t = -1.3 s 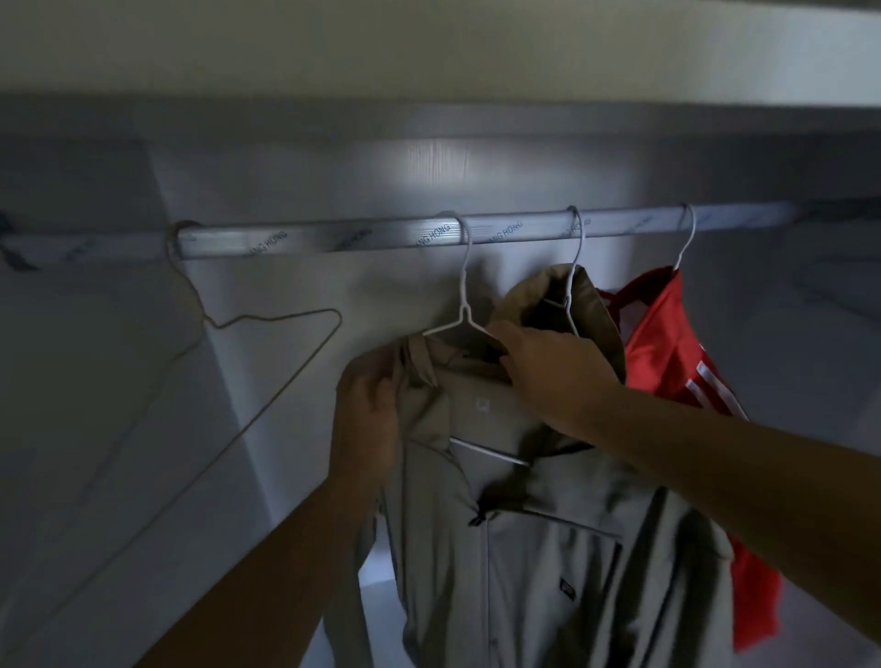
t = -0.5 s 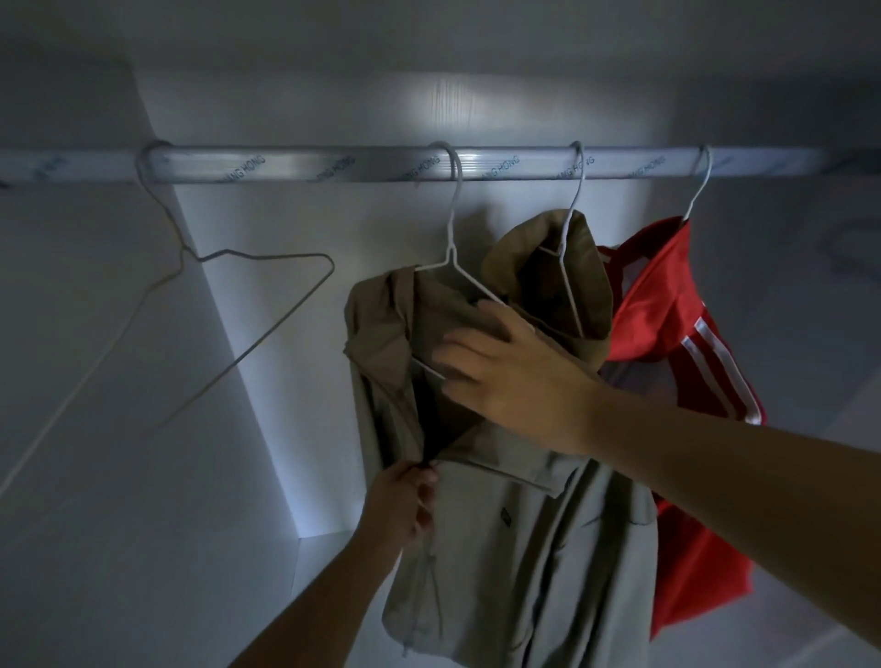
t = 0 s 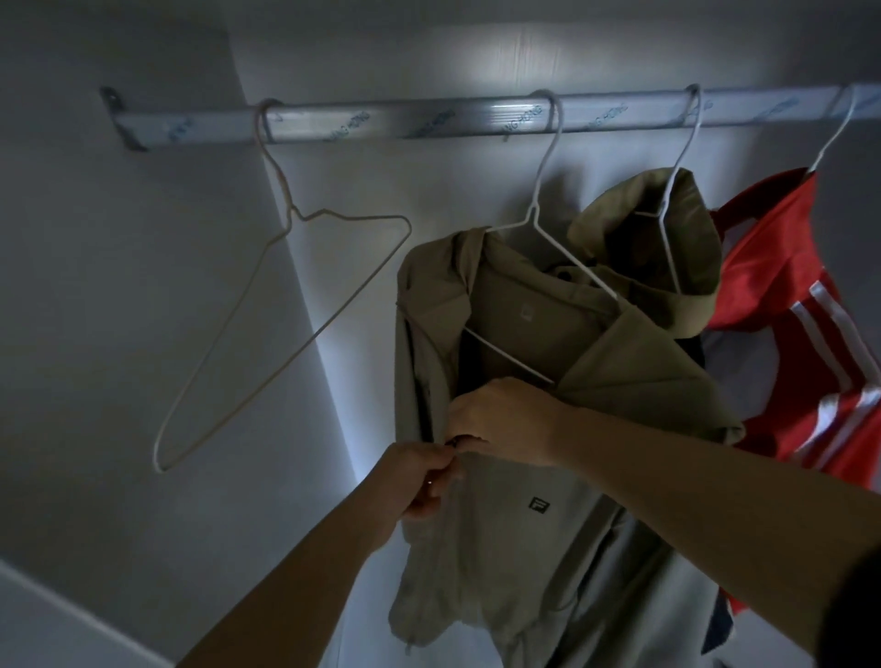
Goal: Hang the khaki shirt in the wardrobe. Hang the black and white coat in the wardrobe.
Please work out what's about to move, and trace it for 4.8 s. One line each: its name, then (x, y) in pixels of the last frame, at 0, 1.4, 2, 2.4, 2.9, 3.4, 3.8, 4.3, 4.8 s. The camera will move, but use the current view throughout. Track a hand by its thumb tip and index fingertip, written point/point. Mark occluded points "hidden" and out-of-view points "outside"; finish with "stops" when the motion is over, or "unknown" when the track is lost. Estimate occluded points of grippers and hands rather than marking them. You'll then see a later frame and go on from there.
khaki shirt: (544, 482) (545, 439) (565, 415) (571, 422) (805, 568) hidden hidden hidden hidden
white wire hanger: (533, 220) (533, 220) (539, 203) (549, 201) (806, 90) hidden hidden hidden hidden
left hand: (452, 456)/(460, 474) (488, 402)/(489, 397) (563, 300)/(543, 293) (563, 313)/(542, 320) outside unknown
right hand: (445, 442)/(440, 435) (623, 337)/(608, 308) (586, 388)/(577, 376) (635, 387)/(627, 362) unknown

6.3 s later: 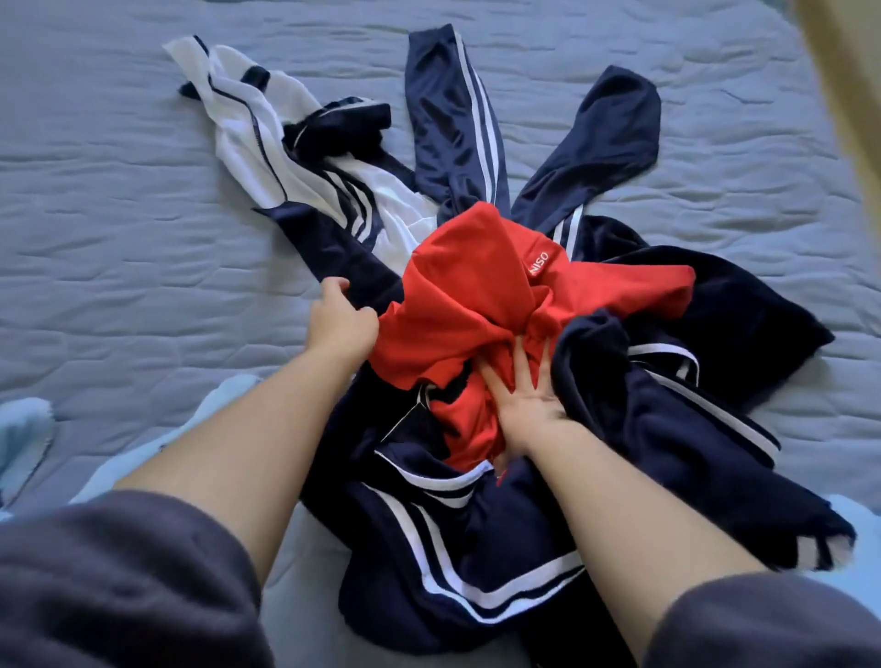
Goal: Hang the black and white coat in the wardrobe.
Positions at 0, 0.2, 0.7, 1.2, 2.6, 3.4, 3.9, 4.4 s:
black and white coat: (337, 186) (339, 182) (318, 199) hidden hidden hidden hidden outside
left hand: (359, 308)/(342, 282) (374, 288)/(358, 295) (231, 228)/(248, 231) unknown

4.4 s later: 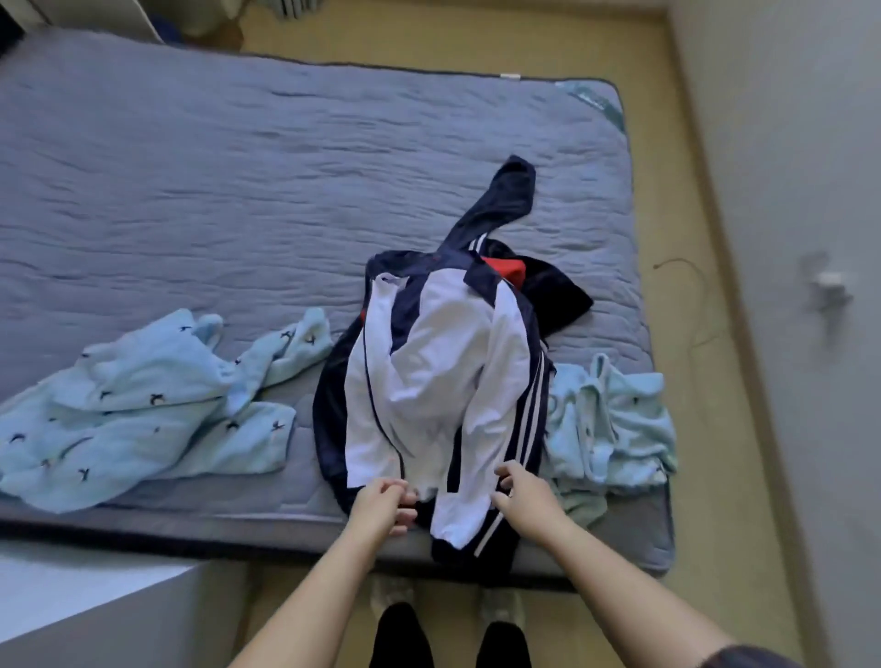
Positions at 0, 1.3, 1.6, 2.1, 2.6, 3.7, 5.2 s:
black and white coat: (440, 386) (438, 387) (439, 390) (440, 388) (438, 393) (426, 401) (439, 393)
left hand: (398, 487)/(407, 488) (392, 497)/(391, 503) (392, 495)/(396, 500) (396, 498)/(397, 503) (398, 498)/(402, 502) (408, 485)/(412, 503) (423, 491)/(418, 514)
right hand: (492, 492)/(495, 473) (485, 531)/(468, 534) (510, 520)/(488, 525) (478, 522)/(471, 520) (484, 509)/(467, 511) (438, 516)/(436, 511) (444, 496)/(443, 493)

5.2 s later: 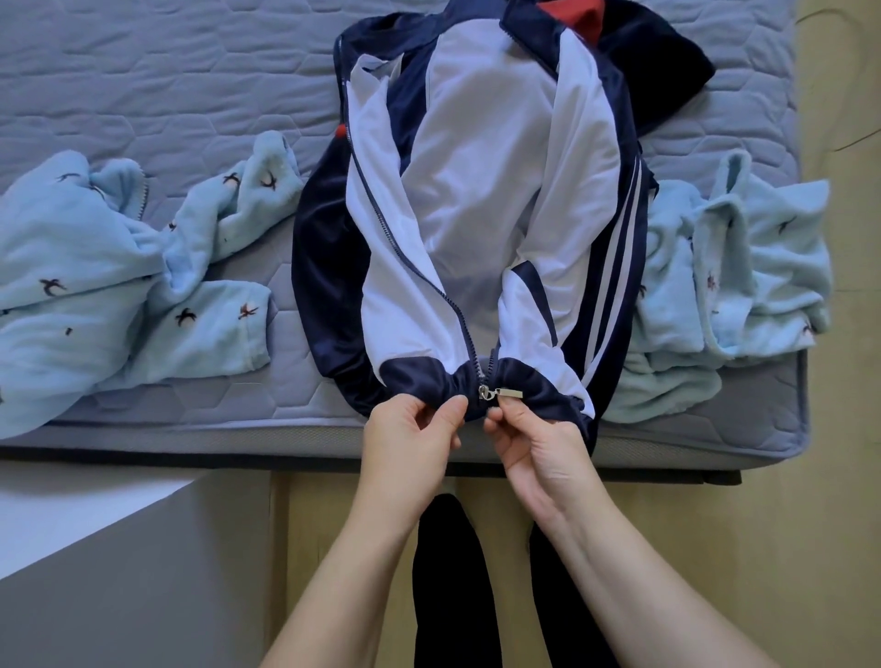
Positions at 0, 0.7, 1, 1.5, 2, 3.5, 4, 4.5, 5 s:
black and white coat: (475, 220) (460, 230) (456, 244) (442, 250) (452, 239) (489, 250) (482, 263) (464, 287) (305, 350)
left hand: (459, 391)/(454, 427) (438, 393)/(439, 417) (428, 415)/(416, 448) (437, 405)/(389, 375) (411, 382)/(405, 400) (477, 158)/(471, 189) (410, 138)/(448, 149) (387, 170)/(435, 180) unknown
right hand: (494, 396)/(493, 394) (473, 410)/(483, 411) (477, 388)/(483, 397) (481, 301)/(483, 315) (510, 257)/(496, 267) (542, 225)/(535, 220) (470, 175)/(509, 121) (538, 183)/(529, 172) unknown

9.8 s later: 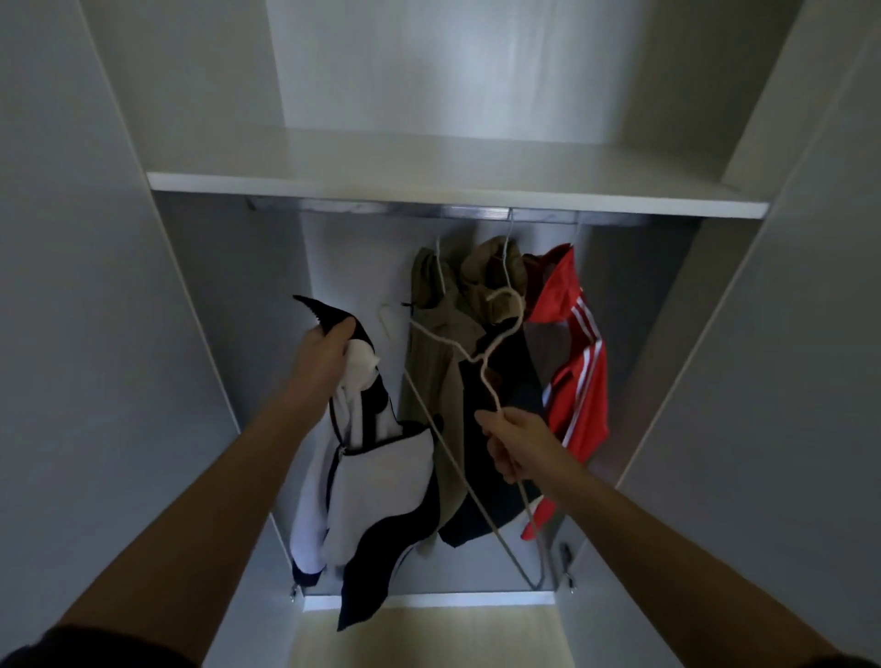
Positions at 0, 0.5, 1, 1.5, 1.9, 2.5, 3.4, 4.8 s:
black and white coat: (369, 475) (444, 582) (443, 580) (428, 570) (487, 601) (546, 622) (518, 611) (451, 503)
pale pink wire hanger: (468, 406) (606, 425) (560, 360) (482, 476) (495, 477) (529, 457) (540, 443) (436, 383)
left hand: (347, 320)/(355, 330) (409, 357)/(409, 363) (376, 299)/(390, 305) (270, 314)/(276, 336) (369, 369)/(373, 391) (502, 495)/(443, 463) (437, 402)/(424, 425) (367, 369)/(368, 377)
right hand: (477, 410)/(486, 431) (657, 404)/(653, 450) (608, 390)/(638, 443) (514, 504)/(545, 550) (500, 467)/(520, 506) (515, 438)/(540, 488) (539, 422)/(565, 473) (432, 367)/(441, 400)

